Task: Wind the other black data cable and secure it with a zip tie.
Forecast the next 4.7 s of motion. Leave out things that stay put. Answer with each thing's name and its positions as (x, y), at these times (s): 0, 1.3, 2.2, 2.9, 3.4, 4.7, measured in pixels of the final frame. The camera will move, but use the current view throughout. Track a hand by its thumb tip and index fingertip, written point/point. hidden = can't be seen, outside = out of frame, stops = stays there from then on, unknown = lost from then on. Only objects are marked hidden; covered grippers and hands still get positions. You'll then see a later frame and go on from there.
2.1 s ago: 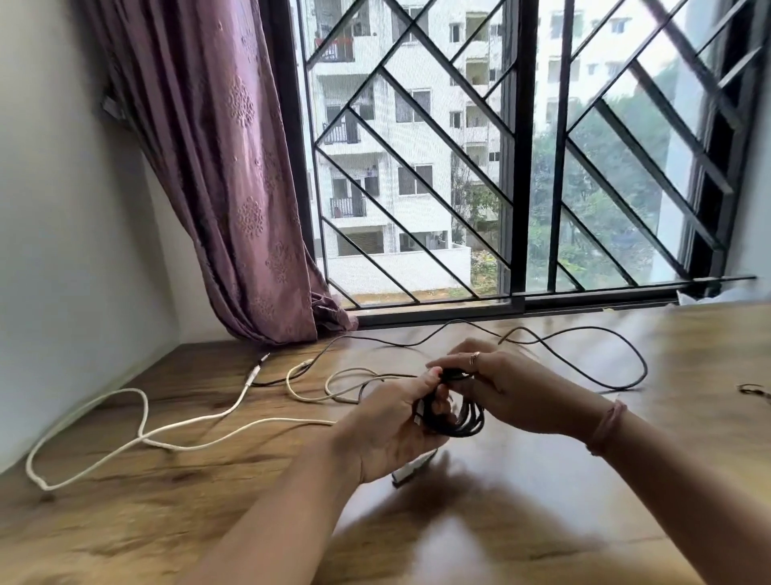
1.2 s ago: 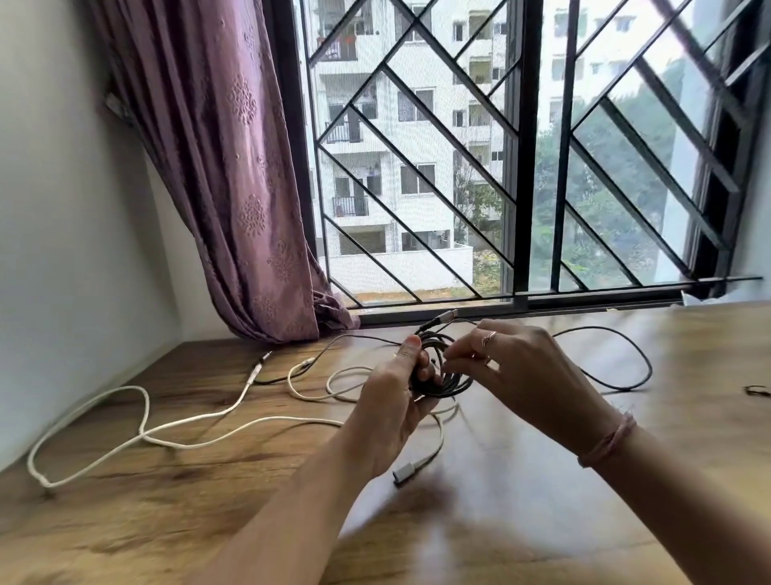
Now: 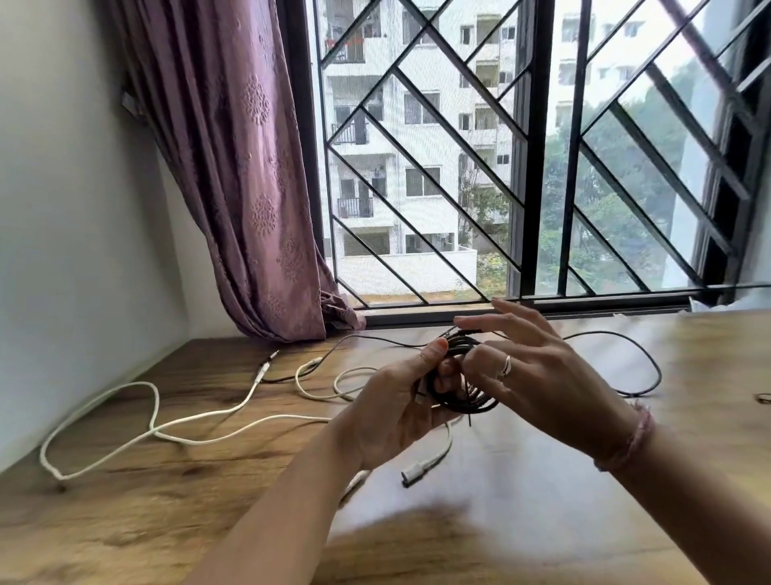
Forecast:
coiled black data cable: (461, 376) (457, 387) (452, 376) (470, 392) (454, 386) (463, 397)
black zip tie: hidden (457, 423) (444, 326) (466, 326) (446, 344) (449, 347)
left hand: (447, 342)/(451, 375) (447, 342)/(459, 361) (446, 337)/(458, 341) (455, 352)/(461, 356) (445, 346)/(453, 349) (455, 354)/(460, 350)
right hand: (466, 363)/(471, 366) (459, 368)/(465, 382) (457, 362)/(447, 361) (468, 346)/(466, 332) (462, 354)/(454, 345) (460, 352)/(447, 341)

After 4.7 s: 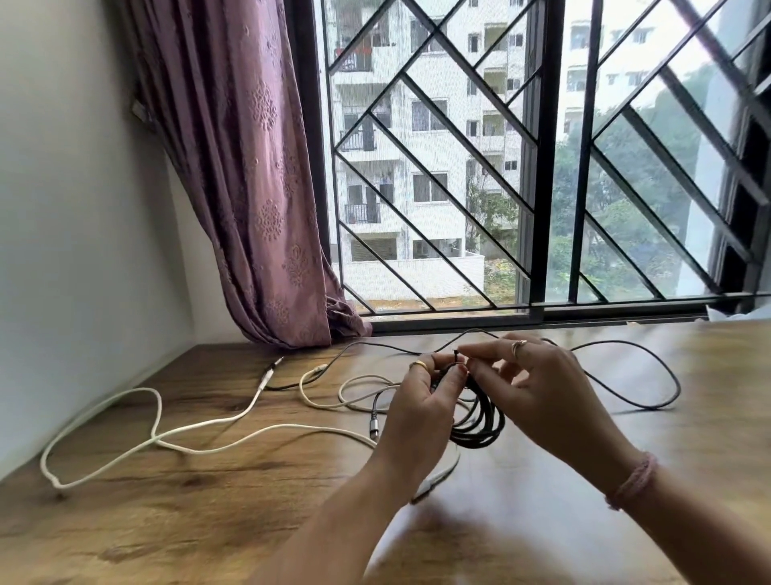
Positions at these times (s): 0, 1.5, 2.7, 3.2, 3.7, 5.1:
coiled black data cable: (472, 410) (487, 418) (489, 408) (472, 404) (487, 395) outside
black zip tie: (458, 357) (488, 364) hidden hidden hidden hidden
left hand: (464, 364)/(469, 361) (505, 382)/(478, 355) (481, 362)/(489, 369) (457, 372)/(472, 376) (473, 376)/(474, 368) (593, 358)/(596, 378)
right hand: (470, 362)/(455, 351) (490, 341)/(491, 344) (480, 348)/(484, 349) (482, 362)/(467, 361) (487, 400)/(469, 390) outside

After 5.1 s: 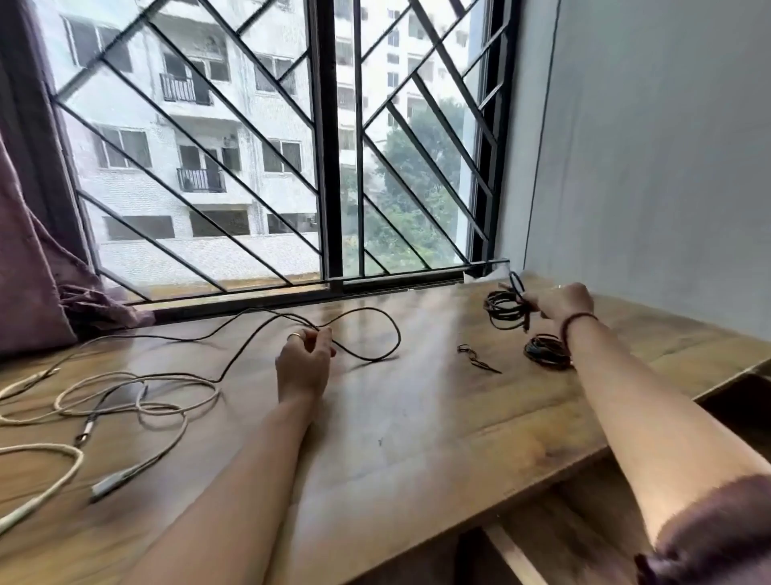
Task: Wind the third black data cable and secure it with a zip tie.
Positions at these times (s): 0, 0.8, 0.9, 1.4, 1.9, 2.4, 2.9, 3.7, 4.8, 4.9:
coiled black data cable: (507, 305) (501, 325) stops
long black data cable: (283, 317) (283, 317) (283, 317) (283, 317) (266, 321) (256, 347) (203, 380) (106, 373) (126, 410) (117, 417)
left hand: (324, 326)/(327, 342) (337, 329)/(337, 346) (333, 328)/(334, 345) (257, 364)/(230, 341) (267, 348)/(287, 322) (97, 329)/(69, 321) (3, 352)/(4, 332) outside outside outside
right hand: (516, 294)/(533, 302) (526, 305)/(538, 309) (524, 288)/(530, 289) (309, 365)/(334, 323) (285, 350)/(305, 281) (314, 333)/(319, 336) (242, 440)/(252, 443) (145, 369)/(181, 364) (34, 364)/(45, 370) (29, 340)/(48, 339)

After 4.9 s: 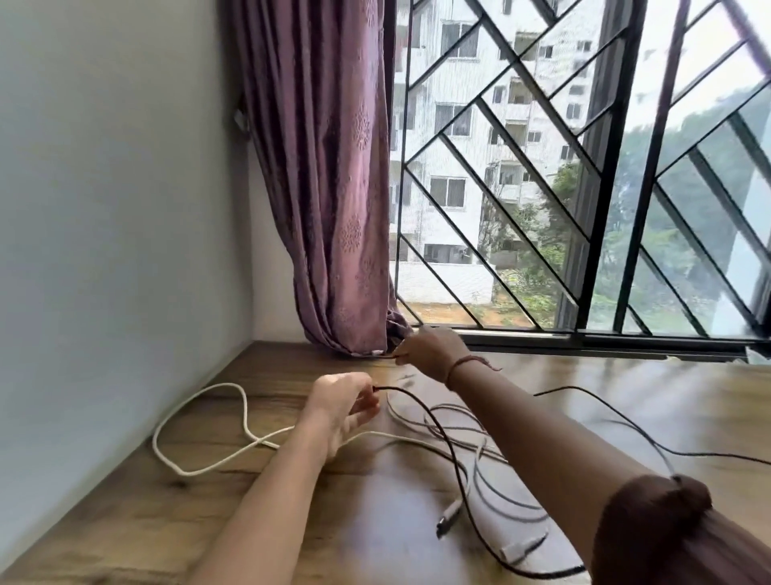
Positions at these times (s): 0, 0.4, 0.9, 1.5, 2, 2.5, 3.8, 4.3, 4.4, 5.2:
long black data cable: (482, 440) (550, 440) (550, 561) (464, 537) (595, 508) (459, 453) (506, 434) (474, 395) (458, 405) (478, 426)
left hand: (368, 387)/(375, 378) (421, 383)/(423, 373) (409, 355)/(419, 347) (413, 357)/(405, 356) (439, 412)/(481, 409) (372, 327)/(421, 321) (474, 368)/(518, 411) (435, 353)/(476, 363) (420, 340)/(457, 349) (482, 382)/(517, 455)
right hand: (395, 352)/(399, 352) (494, 332)/(485, 324) (637, 489)/(601, 488) (493, 475)/(452, 484) (504, 372)/(475, 386) (459, 461)/(436, 447) (492, 386)/(477, 393) (477, 404)/(454, 398) (459, 422)/(439, 416) (494, 404)/(492, 401)

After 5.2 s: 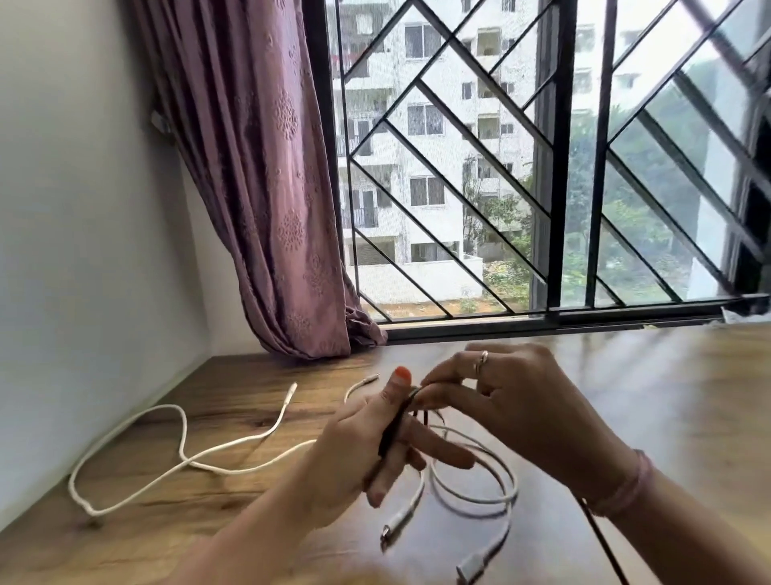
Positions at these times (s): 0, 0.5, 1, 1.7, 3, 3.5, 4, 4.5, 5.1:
long black data cable: (407, 420) (385, 401) (349, 405) (395, 406) (395, 414) (340, 406) (387, 437) (390, 422) (357, 409)
left hand: (407, 369)/(455, 447) (369, 353)/(430, 375) (350, 334)/(383, 354) (377, 356)/(444, 396) (388, 353)/(455, 391) (332, 335)/(378, 363) (401, 375)/(442, 431) (379, 360)/(449, 402) (353, 343)/(401, 379)
right hand: (421, 392)/(421, 389) (422, 385)/(408, 379) (371, 466)/(341, 451) (439, 364)/(431, 379) (439, 373)/(432, 395) (372, 482)/(352, 491) (421, 405)/(421, 399) (428, 408)/(407, 420) (383, 483)/(373, 472)

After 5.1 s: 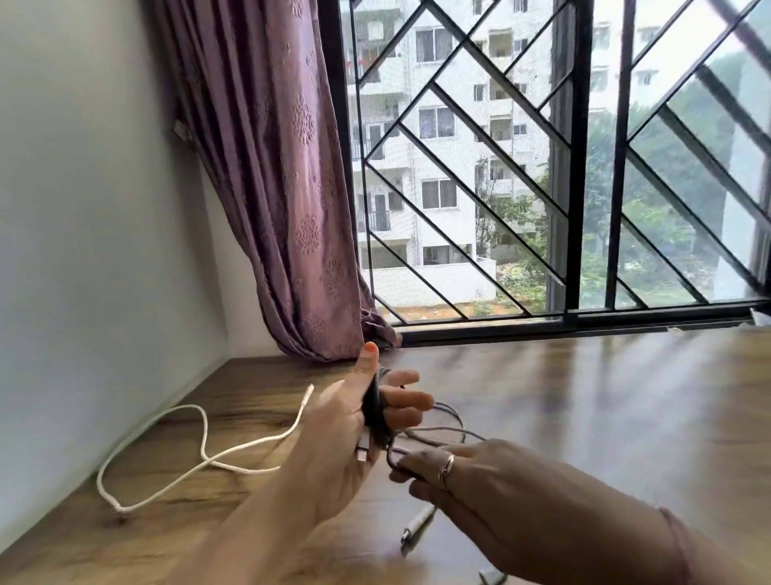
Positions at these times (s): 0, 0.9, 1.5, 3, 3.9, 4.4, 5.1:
long black data cable: (377, 410) (424, 433) (362, 401) (403, 437) (441, 479) (451, 483) (452, 456)
left hand: (373, 344)/(420, 380) (410, 365)/(483, 442) (360, 335)/(406, 394) (412, 366)/(440, 395) (417, 378)/(484, 425) (395, 375)/(466, 449) (417, 363)/(435, 383)
right hand: (406, 484)/(394, 474) (457, 382)/(445, 384) (425, 521)/(401, 498) (431, 489)/(453, 502) (409, 465)/(400, 453) (412, 447)/(399, 447) (436, 405)/(433, 409)

